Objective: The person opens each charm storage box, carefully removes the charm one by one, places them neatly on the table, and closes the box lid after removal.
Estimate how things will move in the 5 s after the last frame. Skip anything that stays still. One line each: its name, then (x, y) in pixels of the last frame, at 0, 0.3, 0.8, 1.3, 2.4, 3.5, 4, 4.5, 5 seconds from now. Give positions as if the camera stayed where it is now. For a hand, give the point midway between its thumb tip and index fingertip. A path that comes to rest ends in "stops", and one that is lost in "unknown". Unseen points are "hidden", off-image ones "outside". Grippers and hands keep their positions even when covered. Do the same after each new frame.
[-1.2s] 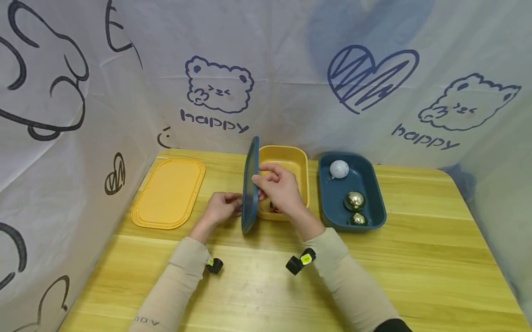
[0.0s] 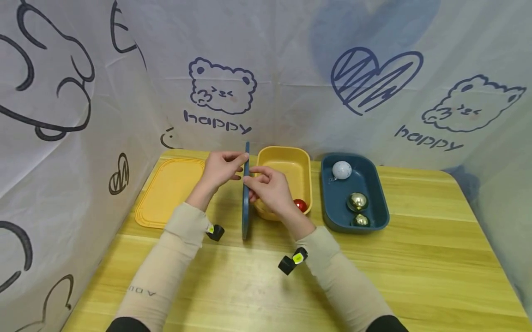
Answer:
blue box lid: (246, 191) (241, 191) (237, 193) (226, 195) (220, 203) (220, 210) stops
left hand: (247, 156) (243, 157) (235, 158) (218, 162) (201, 174) (200, 186) (202, 186) stops
right hand: (245, 174) (239, 174) (237, 176) (238, 194) (245, 220) (249, 222) stops

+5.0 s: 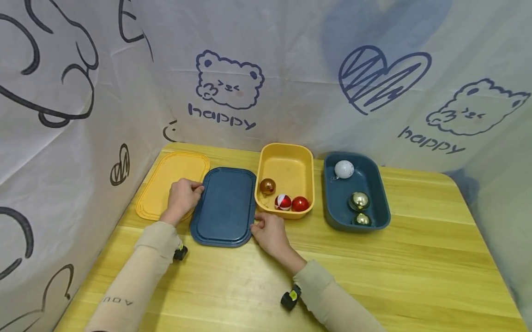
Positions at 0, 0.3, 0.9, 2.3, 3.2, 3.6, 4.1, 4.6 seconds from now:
blue box lid: (224, 207) (224, 207) (224, 204) (226, 200) (228, 195) stops
left hand: (205, 184) (206, 184) (206, 183) (201, 202) (201, 199) (210, 187) (242, 178) (258, 181)
right hand: (252, 218) (252, 219) (251, 216) (248, 223) (249, 221) (245, 221) (270, 189) (278, 178)

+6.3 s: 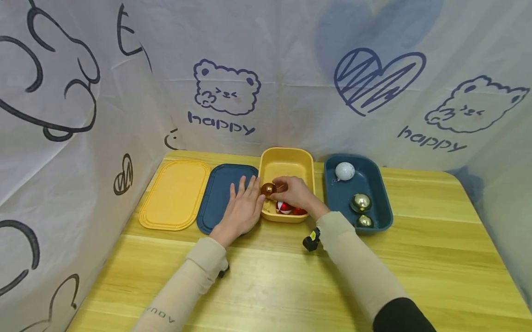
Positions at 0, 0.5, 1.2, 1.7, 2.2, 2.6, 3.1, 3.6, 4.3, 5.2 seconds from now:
bronze ball ornament: (269, 190) (269, 189) (275, 183) (278, 195) (277, 229) (275, 246) (277, 253) (277, 252) (277, 250) (288, 260)
right hand: (270, 187) (269, 187) (274, 181) (278, 193) (276, 225) (274, 243) (276, 247) (275, 246) (276, 242) (289, 197)

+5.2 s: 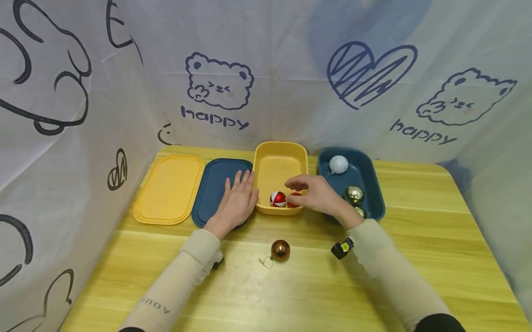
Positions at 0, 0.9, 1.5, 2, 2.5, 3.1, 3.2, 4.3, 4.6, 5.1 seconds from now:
red and white ball ornament: (278, 199) (278, 199) (279, 199) (277, 199) (278, 198) (281, 193) (282, 193) (305, 233) (309, 242) (314, 247)
right hand: (283, 191) (279, 193) (278, 195) (277, 197) (275, 197) (278, 192) (280, 193) (303, 231) (306, 240) (311, 244)

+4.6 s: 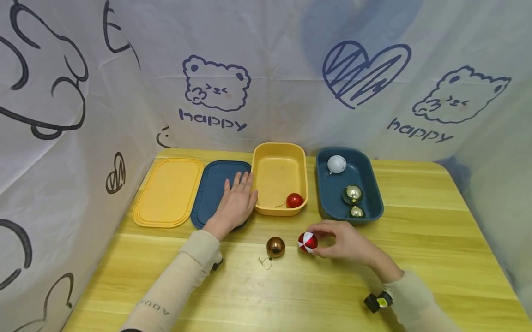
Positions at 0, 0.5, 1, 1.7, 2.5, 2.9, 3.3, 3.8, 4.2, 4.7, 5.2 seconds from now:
solid red ball ornament: (294, 200) (294, 200) (294, 200) (294, 200) (294, 200) (294, 200) (294, 200) (292, 198) (289, 199) (286, 197) (284, 196)
right hand: (305, 239) (310, 243) (312, 244) (311, 240) (298, 196) (289, 191) (285, 195) (283, 195) stops

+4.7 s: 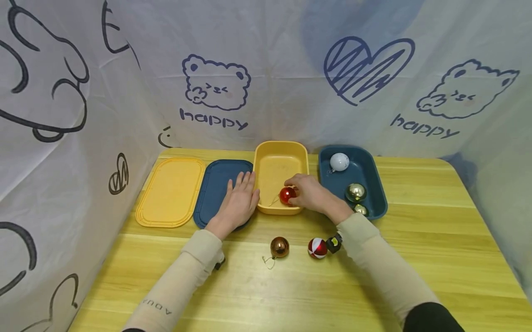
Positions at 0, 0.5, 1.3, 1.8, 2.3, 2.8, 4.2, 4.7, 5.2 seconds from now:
solid red ball ornament: (288, 196) (286, 195) (283, 194) (288, 190) (300, 193) (320, 200) (356, 244) stops
right hand: (284, 192) (283, 192) (280, 192) (286, 189) (298, 192) (317, 199) (352, 240) stops

